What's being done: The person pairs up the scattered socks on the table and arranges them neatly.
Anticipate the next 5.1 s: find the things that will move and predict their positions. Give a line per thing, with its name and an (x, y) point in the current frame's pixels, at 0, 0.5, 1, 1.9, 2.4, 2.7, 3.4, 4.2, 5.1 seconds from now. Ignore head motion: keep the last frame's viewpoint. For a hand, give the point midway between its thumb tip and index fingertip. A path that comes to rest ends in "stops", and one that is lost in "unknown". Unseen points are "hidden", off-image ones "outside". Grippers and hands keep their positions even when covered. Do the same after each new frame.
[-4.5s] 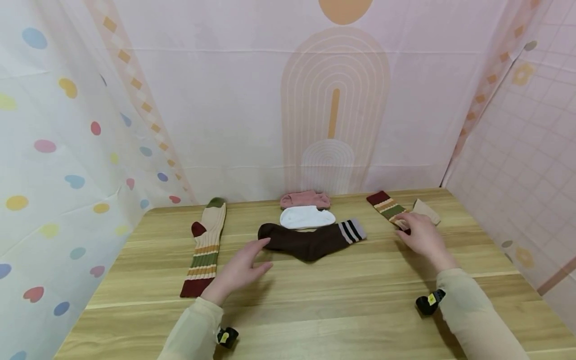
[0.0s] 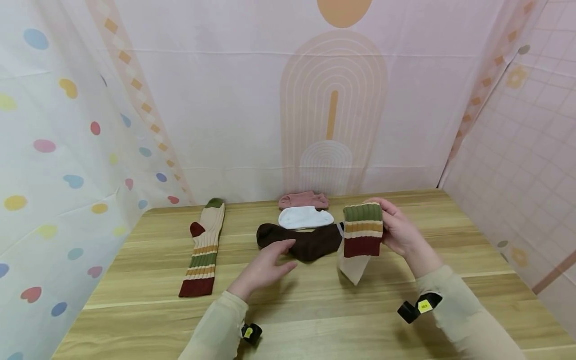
beige striped sock with green toe and maroon cuff: (362, 237) (369, 242) (370, 250) (364, 256) stops
left hand: (283, 250) (285, 250) (301, 254) (326, 258) (336, 256) (337, 259) (334, 267) (331, 271) (335, 261)
right hand: (354, 205) (360, 219) (376, 221) (355, 233) (351, 244) (351, 247) (354, 245) (354, 245) (354, 241)

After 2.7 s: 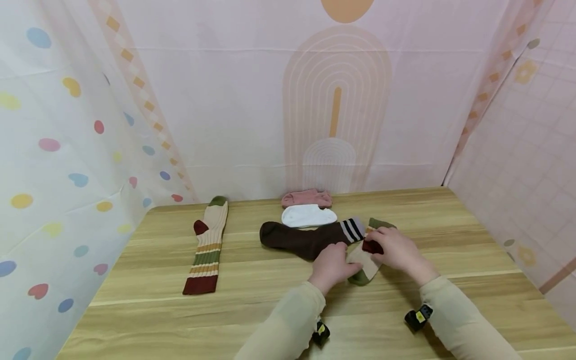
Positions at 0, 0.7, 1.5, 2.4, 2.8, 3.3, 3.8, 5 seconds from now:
beige striped sock with green toe and maroon cuff: (367, 256) (367, 256) (366, 256) (368, 254) (372, 250) (371, 246) (352, 249) (325, 261)
left hand: (340, 258) (337, 266) (334, 269) (338, 260) (332, 255) (314, 240) (289, 230) (261, 235)
right hand: (354, 245) (358, 243) (357, 244) (357, 239) (370, 226) (389, 211) (383, 216) (355, 235)

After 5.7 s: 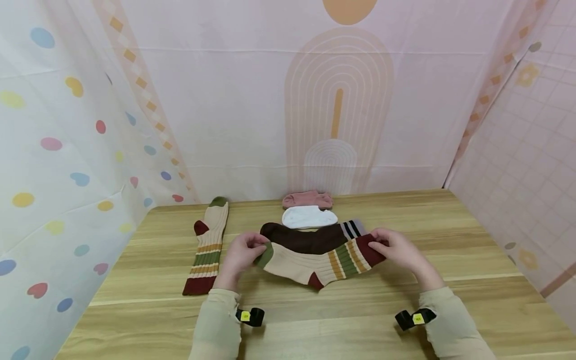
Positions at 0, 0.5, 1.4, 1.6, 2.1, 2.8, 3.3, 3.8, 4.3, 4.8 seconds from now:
left hand: (253, 245) (253, 249) (247, 249) (247, 249) (249, 246) (241, 246) (224, 247) (207, 255) (191, 275) (189, 285)
right hand: (354, 243) (353, 247) (357, 238) (357, 239) (350, 239) (336, 246) (320, 249) (304, 252) (297, 254) (282, 252)

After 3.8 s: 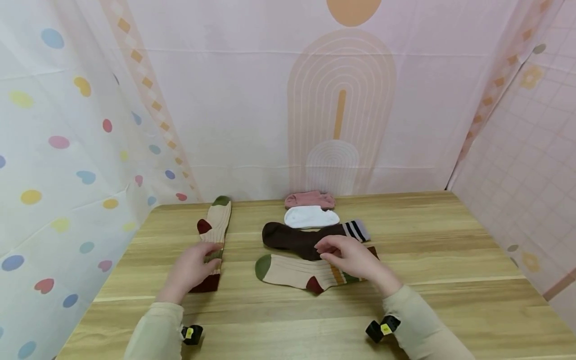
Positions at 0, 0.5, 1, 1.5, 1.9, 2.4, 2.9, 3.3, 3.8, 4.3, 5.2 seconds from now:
beige striped sock with green toe and maroon cuff: (212, 240) (212, 240) (212, 243) (209, 245) (206, 248) (215, 247) (228, 252) (239, 263) stops
left hand: (209, 253) (193, 273) (192, 283) (192, 283) (198, 277) (217, 264) (243, 263) (239, 259) (216, 246) (205, 234) (195, 223)
right hand: (305, 251) (299, 253) (284, 252) (273, 248) (271, 248) (271, 246) (269, 247) (271, 250) (266, 256) (264, 258) (262, 266)

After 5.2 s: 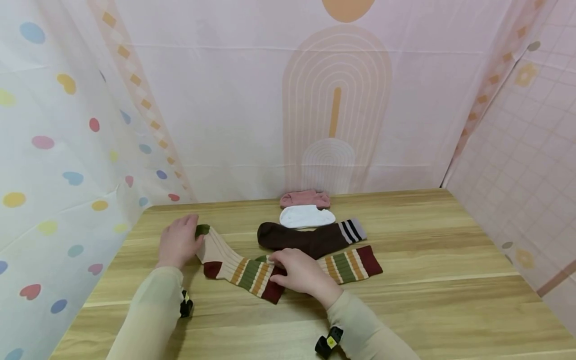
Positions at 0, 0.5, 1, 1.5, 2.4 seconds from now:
beige striped sock with green toe and maroon cuff: (231, 266) (232, 266) (231, 265) (231, 267) (244, 246)
left hand: (188, 225) (193, 225) (192, 229) (185, 228) (174, 214)
right hand: (258, 268) (260, 270) (261, 272) (258, 271) (279, 241)

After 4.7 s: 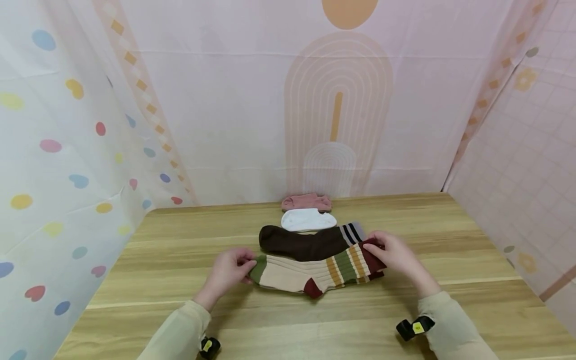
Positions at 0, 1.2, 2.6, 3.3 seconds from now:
left hand: (244, 261) (250, 257) (295, 303) (289, 295)
right hand: (350, 244) (348, 249) (333, 273) (335, 271)

